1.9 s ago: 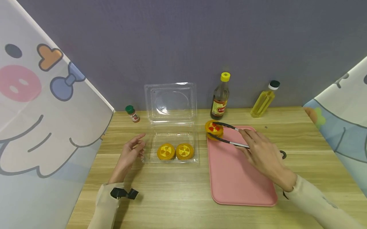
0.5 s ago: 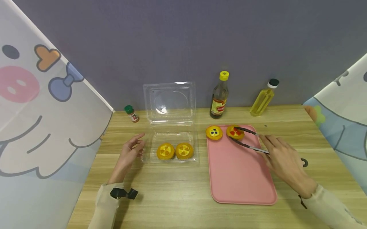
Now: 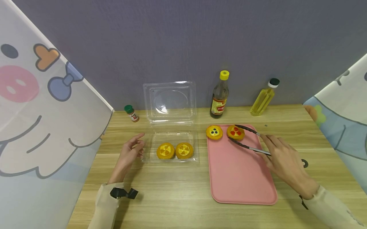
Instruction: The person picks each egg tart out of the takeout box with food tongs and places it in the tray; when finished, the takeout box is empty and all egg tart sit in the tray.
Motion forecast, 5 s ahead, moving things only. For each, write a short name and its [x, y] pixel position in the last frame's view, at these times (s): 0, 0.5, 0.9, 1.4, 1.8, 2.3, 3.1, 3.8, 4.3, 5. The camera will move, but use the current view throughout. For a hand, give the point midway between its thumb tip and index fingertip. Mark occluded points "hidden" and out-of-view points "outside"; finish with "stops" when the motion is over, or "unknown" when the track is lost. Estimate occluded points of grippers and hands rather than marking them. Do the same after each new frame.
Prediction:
metal food tongs with black tips: [259, 142] [249, 139] [238, 137] [223, 137] [209, 139] [196, 141] [186, 143] stops
right hand: [265, 147] [253, 143] [240, 139] [225, 140] [211, 143] [199, 144] [187, 146] stops

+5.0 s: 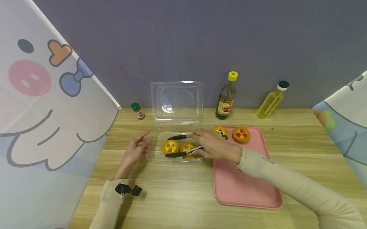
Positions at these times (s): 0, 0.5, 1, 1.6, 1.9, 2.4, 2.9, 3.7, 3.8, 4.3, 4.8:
metal food tongs with black tips: [190, 144] [189, 143] [194, 141] [207, 141] [217, 141] [234, 144] [245, 148] [251, 157] [251, 158] [248, 159] [248, 159]
egg tart with yellow topping: [170, 148] [170, 147] [172, 142] [184, 139] [193, 138] [208, 138] [219, 140] [225, 147] [225, 148] [222, 148] [220, 150]
right hand: [190, 146] [190, 146] [195, 144] [210, 144] [220, 145] [235, 148] [249, 154] [254, 162] [253, 163] stops

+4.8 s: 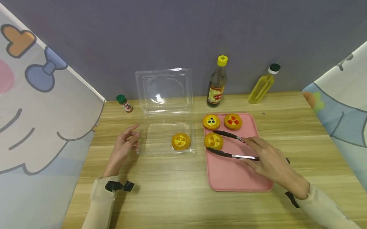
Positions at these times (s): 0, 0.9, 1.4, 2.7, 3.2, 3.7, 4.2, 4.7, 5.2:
metal food tongs with black tips: [240, 148] [228, 137] [214, 134] [196, 136] [192, 133] [192, 134] stops
egg tart with yellow topping: [181, 142] [181, 142] [181, 142] [181, 142] [175, 137] stops
right hand: [243, 152] [233, 141] [218, 137] [200, 138] [195, 135] [195, 135] stops

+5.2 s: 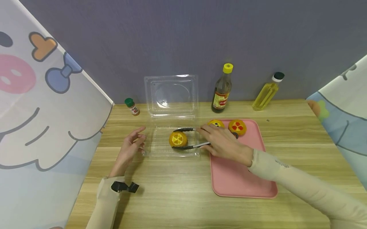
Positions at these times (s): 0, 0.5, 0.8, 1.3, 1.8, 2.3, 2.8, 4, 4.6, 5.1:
metal food tongs with black tips: [194, 138] [201, 137] [207, 138] [216, 139] [227, 140] [237, 140] [248, 142] [265, 152] stops
egg tart with yellow topping: [178, 140] [182, 138] [185, 137] [193, 137] [202, 136] [212, 135] [222, 136] [238, 144] stops
right hand: [198, 140] [205, 140] [210, 142] [219, 144] [230, 143] [240, 144] [250, 146] [270, 158] [270, 160] [272, 157]

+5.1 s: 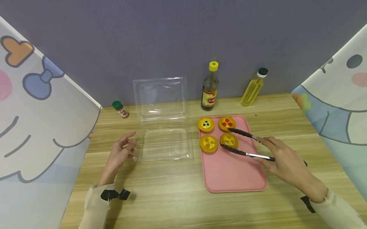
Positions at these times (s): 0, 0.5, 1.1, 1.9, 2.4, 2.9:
metal food tongs with black tips: [255, 147] [258, 141] [265, 135] [273, 130] [275, 129] [272, 131]
clear plastic hinged takeout box: [163, 124] [163, 128] [163, 133] stops
left hand: [131, 138] [130, 144] [129, 148] [128, 150] [125, 148] [125, 142]
right hand: [259, 152] [263, 146] [270, 138] [279, 132] [282, 130] [278, 134]

